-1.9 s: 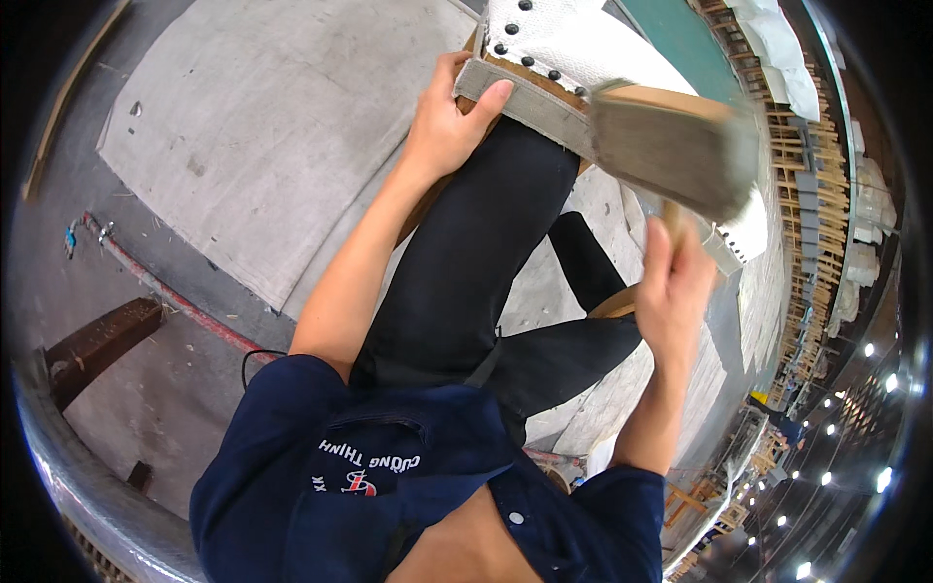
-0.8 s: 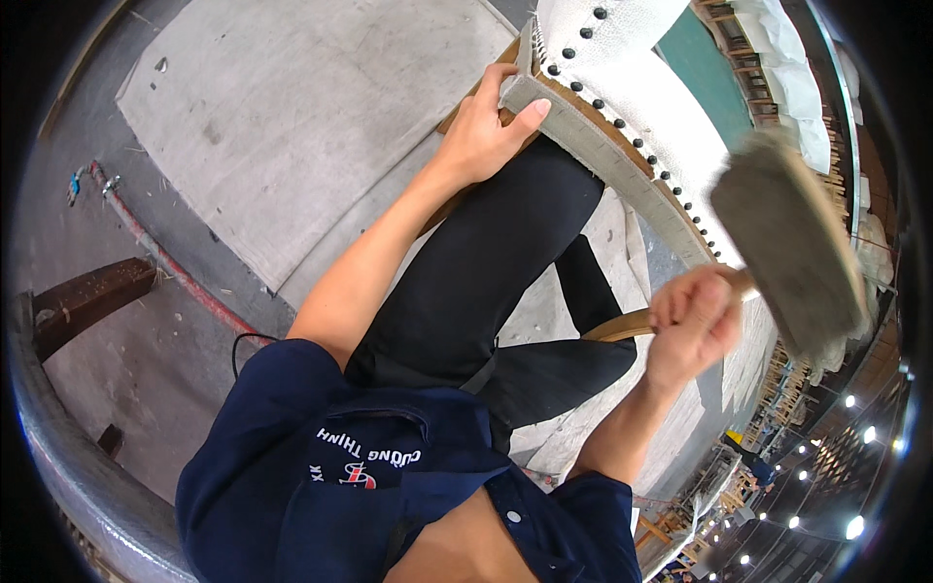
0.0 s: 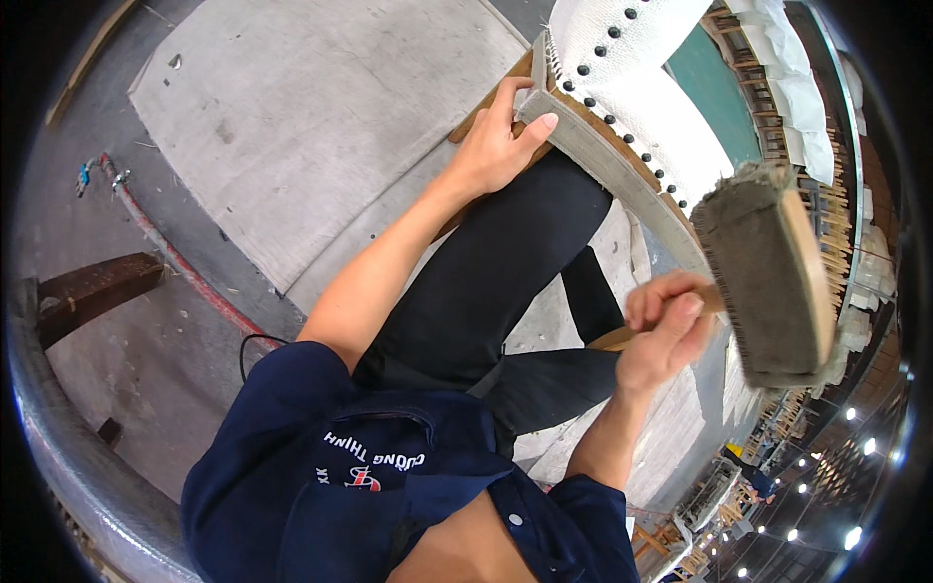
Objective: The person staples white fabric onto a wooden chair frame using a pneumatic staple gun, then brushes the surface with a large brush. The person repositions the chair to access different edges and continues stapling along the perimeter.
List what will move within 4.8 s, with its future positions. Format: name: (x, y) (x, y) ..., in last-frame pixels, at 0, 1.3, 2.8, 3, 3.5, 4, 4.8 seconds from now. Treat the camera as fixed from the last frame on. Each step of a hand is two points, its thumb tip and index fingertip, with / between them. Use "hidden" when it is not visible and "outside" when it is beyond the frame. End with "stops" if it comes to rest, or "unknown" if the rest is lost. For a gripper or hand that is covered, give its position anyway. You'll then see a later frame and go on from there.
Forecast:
white upholstered wooden chair: (653, 117) (676, 171) (636, 151) (644, 150) (656, 167) (651, 159) (669, 178)
padded wooden mallet: (764, 280) (602, 212) (704, 297) (732, 353) (758, 428) (618, 405) hidden
left hand: (555, 118)/(533, 89) (510, 105)/(527, 90) (449, 83)/(475, 74) (450, 82)/(474, 74) (468, 89)/(492, 86) (469, 87)/(495, 89) (470, 96)/(496, 106)
right hand: (688, 290)/(661, 284) (567, 249)/(596, 256) (631, 322)/(644, 314) (653, 330)/(660, 322) (701, 377)/(682, 374) (597, 404)/(583, 408) (704, 342)/(684, 318)

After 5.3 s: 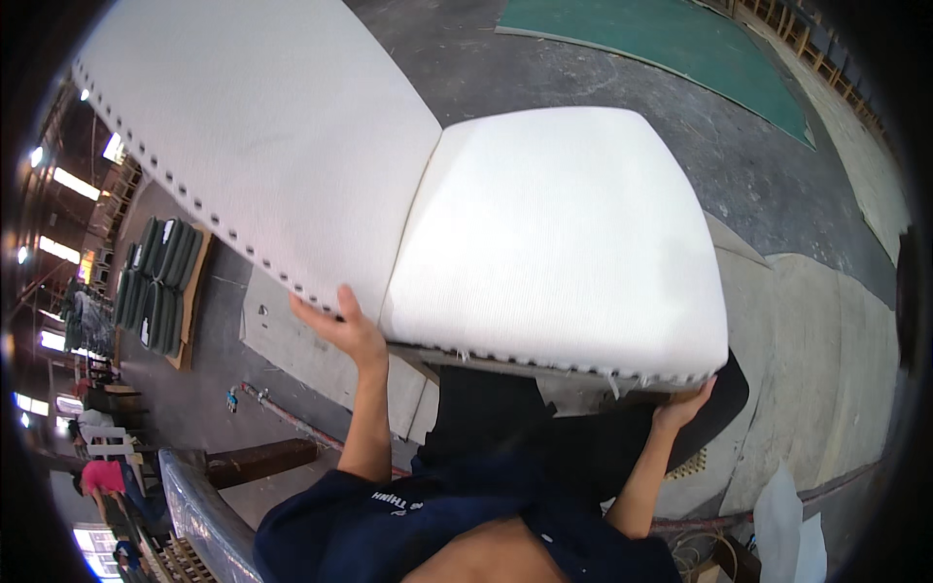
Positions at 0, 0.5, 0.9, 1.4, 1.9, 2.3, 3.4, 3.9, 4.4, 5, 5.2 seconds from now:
white upholstered wooden chair: (510, 240) (545, 181) (510, 142) (534, 93) (549, 86) (551, 137) (472, 217) (510, 249) (537, 187) (545, 195) (548, 184)
left hand: (338, 286)/(298, 273) (402, 128)/(368, 121) (399, 90)/(377, 82) (577, 310)/(557, 256) (535, 276)/(515, 255) (460, 293)/(449, 274) (318, 323)/(330, 301) (299, 295)/(314, 275) (317, 203)/(352, 198) (331, 234)/(353, 223) (328, 239)/(351, 229)
right hand: (712, 382)/(700, 357) (659, 350)/(656, 331) (597, 283)/(602, 259) (626, 206)/(619, 200) (546, 190)/(557, 180) (449, 282)/(474, 249) (656, 203)/(638, 197) (703, 290)/(688, 269) (723, 233)/(711, 219) (723, 261)/(716, 243) (717, 268)/(711, 248)

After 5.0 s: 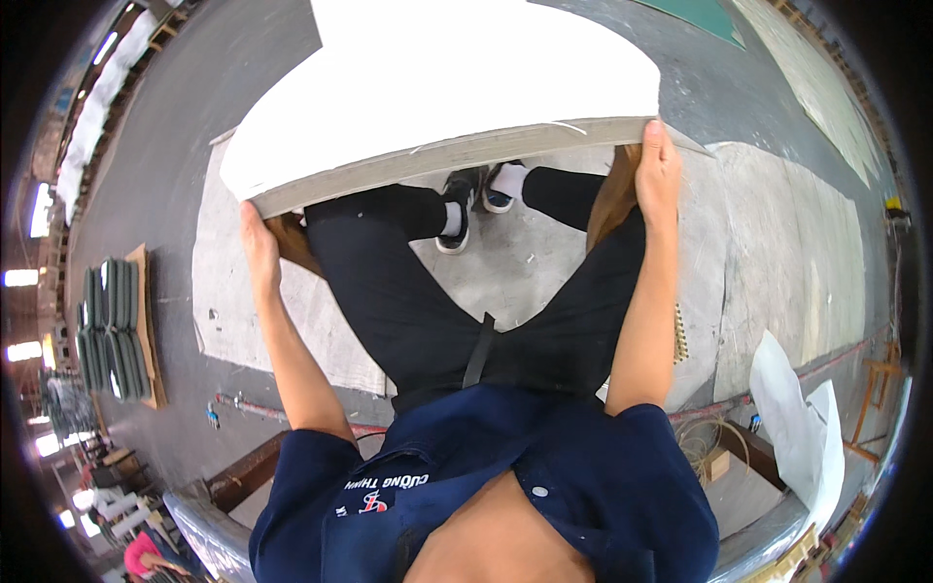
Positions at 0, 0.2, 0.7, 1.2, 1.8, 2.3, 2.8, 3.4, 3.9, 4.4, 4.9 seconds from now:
white upholstered wooden chair: (445, 95) (445, 84) (441, 81) (422, 91) (392, 90) (382, 80) (387, 102) (470, 93) (489, 92) (538, 90) (558, 96)
left hand: (239, 203)/(260, 189) (238, 209)/(260, 196) (235, 220)/(256, 201) (251, 208)/(259, 195) (251, 208)/(261, 184) (256, 204)/(259, 180) (254, 232)/(258, 201) (223, 240)/(224, 217) (628, 100)/(658, 96) (641, 128)/(641, 114) (640, 125)/(641, 112)
right hand: (649, 124)/(637, 112) (644, 132)/(633, 118) (656, 130)/(652, 102) (654, 132)/(648, 122) (668, 128)/(656, 124) (687, 128)/(670, 121) (682, 125)/(668, 106) (664, 151)/(664, 118) (640, 137)/(648, 112) (637, 148)/(659, 139) (642, 150)/(654, 135)

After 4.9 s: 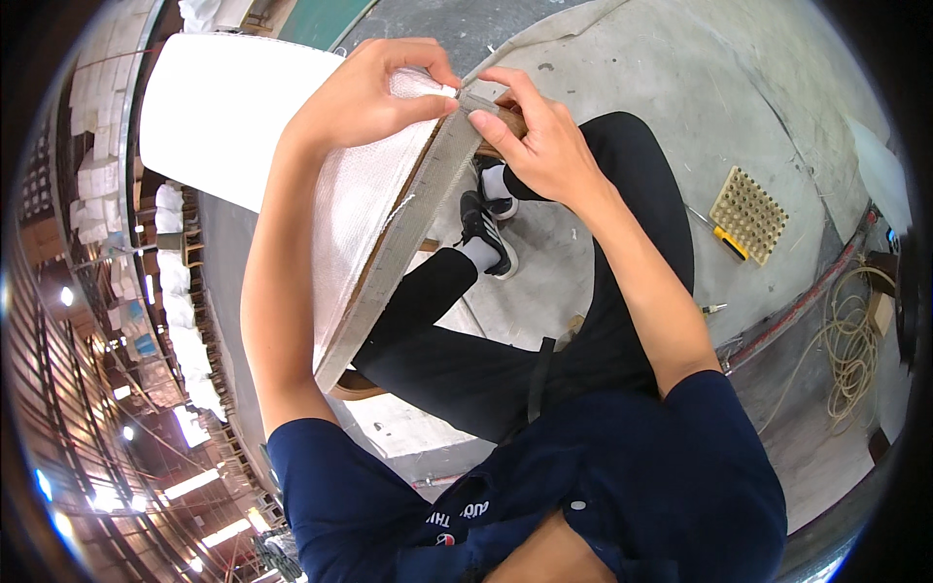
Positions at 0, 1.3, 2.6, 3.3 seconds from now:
white upholstered wooden chair: (357, 182) (362, 206) (315, 259) (358, 217)
left hand: (447, 105)/(443, 87) (330, 404)/(309, 407) (313, 386)/(309, 358) (388, 358)/(369, 344)
right hand: (479, 119)/(488, 81) (518, 67)/(515, 44) (526, 54)/(520, 31) (514, 86)/(489, 66)

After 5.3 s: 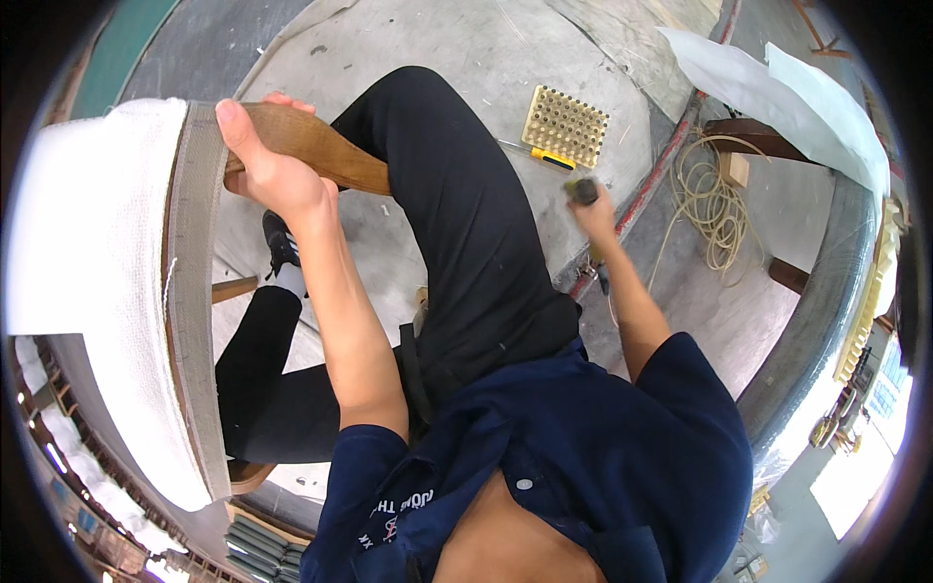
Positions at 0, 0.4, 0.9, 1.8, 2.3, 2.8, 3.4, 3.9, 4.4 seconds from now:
white upholstered wooden chair: (131, 277) (126, 274) (122, 284) (143, 268) (151, 268) (154, 259) (172, 270) (147, 270) (146, 289)
yellow-green pneumatic staple gun: (585, 195) (611, 142) (620, 146) (362, 56) (343, 64) (339, 46) outside (632, 80) (640, 155)
left hand: (230, 103)/(259, 101) (227, 97)/(260, 98) (226, 102)/(260, 100) (255, 87)/(248, 85) (264, 87)/(262, 78) (267, 84)/(262, 80) (271, 72)/(271, 74) (267, 83)/(259, 82) (268, 113)/(287, 109)
right hand: (571, 200)/(585, 189) (597, 149)/(601, 157) (605, 149)/(608, 155) (323, 120)/(288, 21) (318, 135)/(281, 39) (302, 119)/(279, 52) (312, 85)/(330, 79) (588, 98)/(592, 94) (622, 157)/(622, 160)

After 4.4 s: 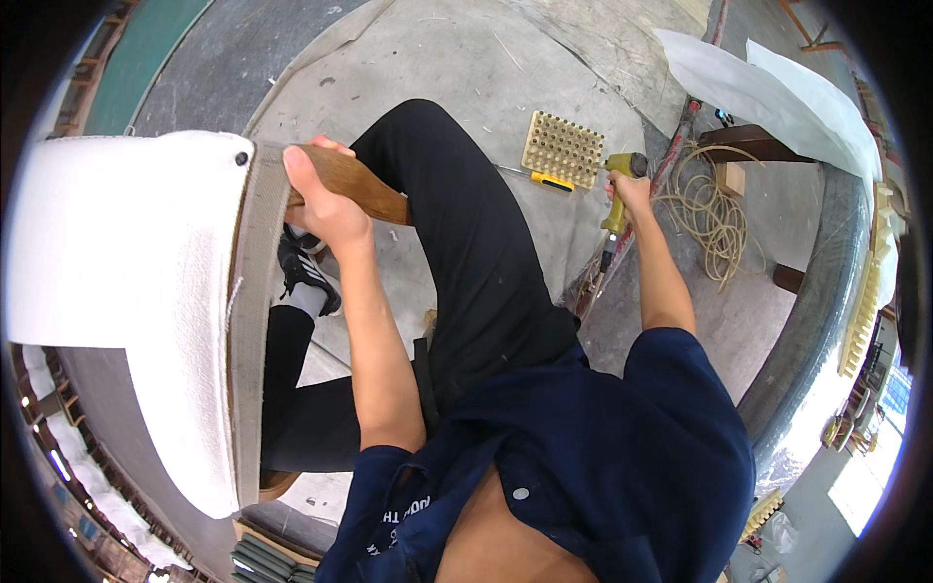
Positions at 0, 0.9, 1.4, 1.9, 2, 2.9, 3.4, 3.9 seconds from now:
white upholstered wooden chair: (175, 299) (186, 302) (199, 323) (165, 336) (162, 338) (131, 400) (118, 440) (128, 457)
yellow-green pneumatic staple gun: (625, 169) (624, 183) (594, 167) (604, 148) (598, 154) (229, 269) (153, 516) (153, 513)
left hand: (286, 147)/(300, 144) (300, 135)/(291, 135) (365, 202)/(334, 193) (192, 488)/(194, 471) (202, 494)/(201, 476) (180, 466)/(176, 438) (167, 453)/(168, 428) (169, 460)/(167, 433)
right hand: (609, 173)/(609, 175) (603, 184)/(603, 186) (579, 177)/(580, 171) (584, 155)/(586, 151) (580, 161)/(582, 157) (277, 306)/(250, 253) (173, 512)/(164, 502) (172, 507)/(164, 498)

